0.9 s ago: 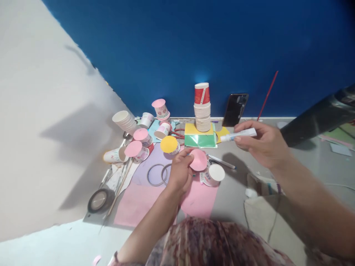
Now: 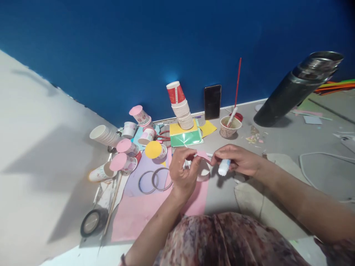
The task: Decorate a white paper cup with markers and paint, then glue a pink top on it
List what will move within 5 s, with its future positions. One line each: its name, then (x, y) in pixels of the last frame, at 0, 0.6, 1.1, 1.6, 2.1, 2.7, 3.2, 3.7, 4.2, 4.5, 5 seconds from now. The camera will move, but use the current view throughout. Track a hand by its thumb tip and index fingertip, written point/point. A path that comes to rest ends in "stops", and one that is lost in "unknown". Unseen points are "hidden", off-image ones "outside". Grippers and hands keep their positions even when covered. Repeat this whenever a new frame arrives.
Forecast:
pink paper circle: (203, 156) (204, 167) (202, 169) (202, 169) (203, 167) (201, 166) stops
white and blue glue tube: (225, 166) (224, 162) (221, 166) (221, 171) (219, 173) (215, 171) (215, 170) (214, 170) (217, 166) (214, 165) (214, 165)
left hand: (199, 154)/(198, 154) (191, 167)/(198, 167) (187, 167)/(194, 165) (191, 170)/(187, 165) (195, 166)/(190, 163) (193, 164)/(188, 163) (195, 157)/(192, 154) (195, 157)/(190, 153) (190, 159)/(189, 157) (193, 169)/(189, 162) (194, 169)/(193, 163)
right hand: (213, 154)/(214, 167) (215, 151)/(215, 161) (211, 157)/(212, 164) (210, 164)/(215, 169) (208, 166)/(212, 169) (204, 163)/(212, 167) (204, 163)/(212, 168) (204, 163)/(211, 166) (206, 160)/(212, 164) (203, 160)/(209, 162) (204, 160)/(209, 161)

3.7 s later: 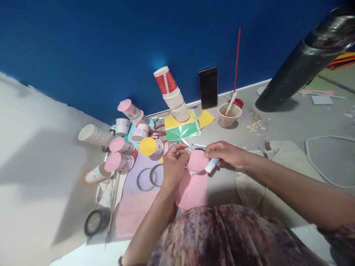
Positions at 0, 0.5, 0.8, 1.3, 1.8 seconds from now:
left hand: (191, 152)/(186, 148) (185, 154)/(185, 152) (189, 164)/(186, 158) stops

